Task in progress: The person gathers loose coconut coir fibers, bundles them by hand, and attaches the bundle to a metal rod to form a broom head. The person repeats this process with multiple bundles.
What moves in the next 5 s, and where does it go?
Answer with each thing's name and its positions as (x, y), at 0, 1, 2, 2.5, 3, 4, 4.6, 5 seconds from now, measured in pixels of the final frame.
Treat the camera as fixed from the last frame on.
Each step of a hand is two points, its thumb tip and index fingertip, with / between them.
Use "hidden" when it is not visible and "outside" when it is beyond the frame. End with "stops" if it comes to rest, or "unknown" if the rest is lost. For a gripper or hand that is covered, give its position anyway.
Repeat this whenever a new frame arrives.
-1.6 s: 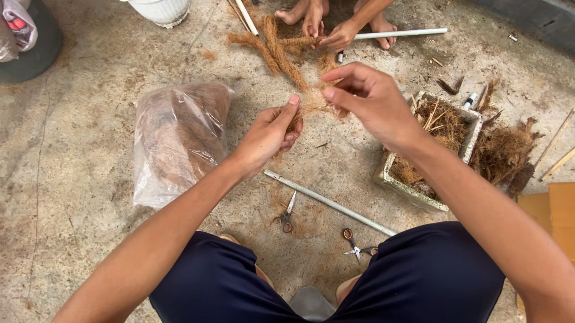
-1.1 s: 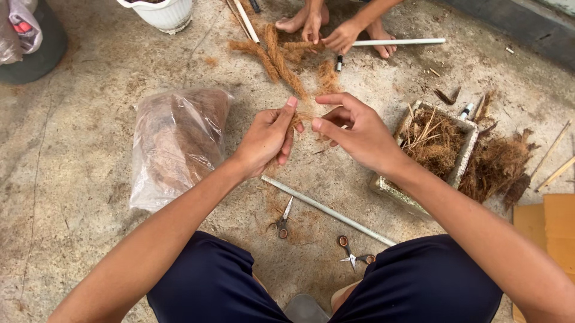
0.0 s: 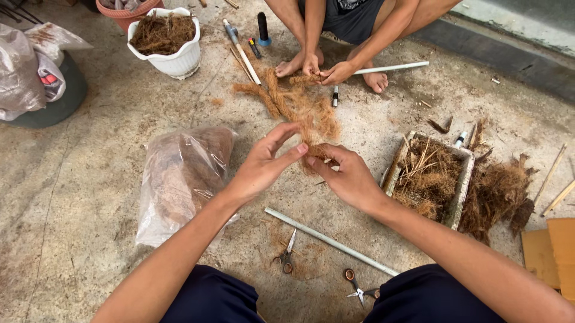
bundle of brown coir fibers: (314, 150) (324, 135) (317, 142) (318, 146) (371, 245) (325, 150) (306, 134) (321, 138)
left hand: (304, 147)/(309, 129) (292, 166)/(306, 138) (301, 163)/(305, 140) (285, 148)/(291, 129) (299, 148)/(302, 133) (312, 159)/(305, 167) (312, 143)/(301, 150) (318, 161)/(316, 141)
right hand: (308, 162)/(304, 155) (323, 151)/(308, 151) (320, 156)/(310, 144) (318, 163)/(318, 175) (367, 247)/(410, 254) (312, 162)/(315, 156) (335, 129)/(344, 114) (314, 147)/(312, 149)

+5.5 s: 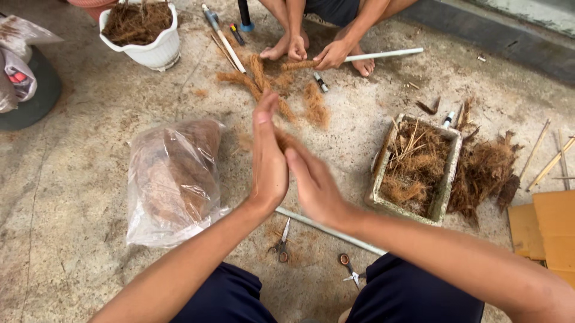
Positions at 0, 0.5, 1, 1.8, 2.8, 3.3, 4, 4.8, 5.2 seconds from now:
bundle of brown coir fibers: (286, 142) (338, 133) (271, 143) (286, 140) (328, 124) (319, 115) (292, 143) (251, 116) (310, 145)
left hand: (267, 113)/(274, 87) (331, 159)/(327, 119) (263, 117)/(250, 77) (263, 112)/(261, 75) (314, 136)/(308, 107) (312, 137)/(306, 116) (278, 107)/(297, 101) (230, 94)/(232, 86) (295, 142)/(306, 117)
right hand: (289, 148)/(274, 126) (342, 99)/(323, 69) (282, 161)/(269, 126) (301, 151)/(280, 123) (330, 99)/(304, 76) (328, 93)/(307, 74) (286, 133)/(281, 146) (290, 145)/(289, 157) (294, 151)/(295, 157)

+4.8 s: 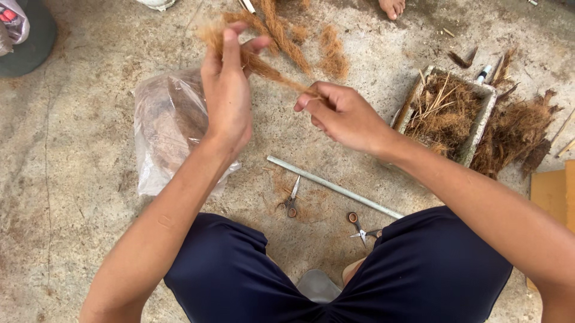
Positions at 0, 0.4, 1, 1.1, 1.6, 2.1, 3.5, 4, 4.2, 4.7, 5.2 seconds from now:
bundle of brown coir fibers: (261, 66) (326, 104) (306, 119) (301, 123) (308, 119) (306, 82) (300, 92) (319, 112) (310, 124) (333, 94) (340, 107)
left hand: (236, 38)/(238, 28) (310, 100)/(324, 70) (317, 97)/(322, 103) (317, 94)/(324, 101) (314, 99)/(321, 105) (310, 91)/(312, 90) (303, 97)/(312, 99) (326, 109)/(335, 114) (321, 106)/(332, 118) (322, 118)/(329, 127) (324, 119)/(321, 136)
right hand: (304, 104)/(301, 117) (308, 110)/(308, 117) (348, 59)/(337, 56) (337, 71)/(328, 68) (347, 57)/(341, 63) (340, 64)/(343, 64) (416, 98)/(427, 88) (348, 95)/(339, 78) (343, 84)/(330, 81) (402, 48)/outside (339, 111)/(331, 108)

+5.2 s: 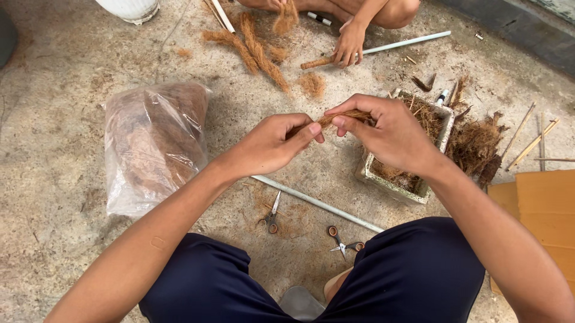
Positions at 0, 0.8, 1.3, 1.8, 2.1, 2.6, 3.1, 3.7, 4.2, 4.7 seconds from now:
bundle of brown coir fibers: (332, 118) (323, 116) (318, 119) (304, 140) (314, 139) (313, 141) (311, 136) (334, 144) (321, 141) (305, 121)
left hand: (319, 130)/(315, 145) (308, 124)/(312, 118) (316, 127)/(319, 120) (313, 122)/(313, 120) (318, 126)/(318, 122) (310, 121)/(305, 107) (305, 113)/(307, 110) (319, 123)/(328, 115) (314, 118)/(317, 123) (296, 96)/(296, 110)
right hand: (334, 122)/(324, 120) (344, 114)/(334, 115) (334, 120)/(327, 111) (331, 116)/(327, 108) (326, 113)/(325, 104) (326, 119)/(315, 114) (314, 125)/(314, 107) (329, 126)/(322, 122) (319, 143)/(309, 143) (308, 151)/(303, 160)

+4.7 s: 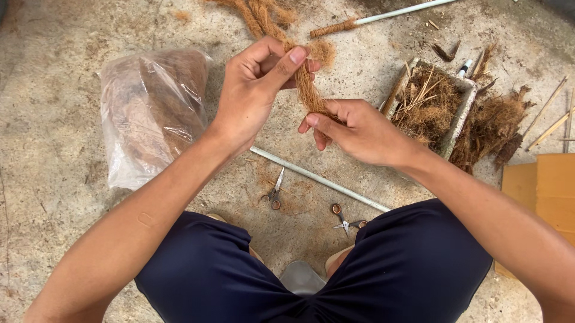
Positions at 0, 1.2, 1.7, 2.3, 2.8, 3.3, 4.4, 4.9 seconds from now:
bundle of brown coir fibers: (307, 88) (152, 121) (151, 119) (146, 120) (156, 116) (150, 111) (199, 137) (194, 146)
clear plastic bag of coir: (153, 115) hidden (176, 139) (164, 129) (167, 105) stops
left hand: (297, 58)/(297, 75) (124, 90)/(138, 90) (121, 92)/(135, 102) (121, 89)/(134, 93) (136, 89)/(149, 95) (132, 84)/(142, 86) (210, 146)/(205, 148) (199, 128)/(195, 135)
right hand: (309, 123)/(304, 132) (180, 121)/(178, 109) (202, 129)/(203, 120) (209, 93)/(202, 96) (228, 150)/(239, 148) (233, 149)/(238, 146) (217, 126)/(212, 125) (214, 136)/(214, 111)

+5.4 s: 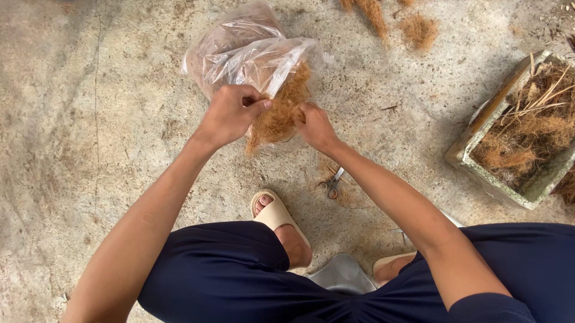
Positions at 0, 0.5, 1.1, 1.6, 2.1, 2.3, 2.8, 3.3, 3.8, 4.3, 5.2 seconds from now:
bundle of brown coir fibers: (261, 121) (241, 86) (246, 96) (320, 90) (383, 78) (408, 61) (442, 72) (469, 162) (450, 135) (404, 114) (464, 176)
clear plastic bag of coir: (252, 70) (261, 71) (259, 94) stops
small clump of coarse coir: hidden (292, 120) (309, 91) (387, 119) (480, 147) (519, 155) outside hidden hidden hidden hidden
small tuft of loose coir: hidden hidden hidden hidden hidden hidden hidden hidden (542, 121) outside (558, 145)
left hand: (266, 103)/(261, 112) (226, 65)/(227, 83) (219, 63)/(226, 78) (302, 59)/(311, 66) (361, 29)/(361, 53) (389, 7)/(370, 45) (432, 31)/(406, 65) (493, 139)/(485, 142) (466, 114)/(468, 113) (414, 76)/(413, 84) (486, 152)/(490, 146)
right hand: (298, 120)/(296, 114) (299, 124)/(306, 114) (328, 105)/(327, 90) (371, 131)/(365, 131) (465, 140)/(458, 146) (519, 150)/(508, 153) outside (564, 157)/outside (529, 139)/(516, 126) outside outside/(539, 166)

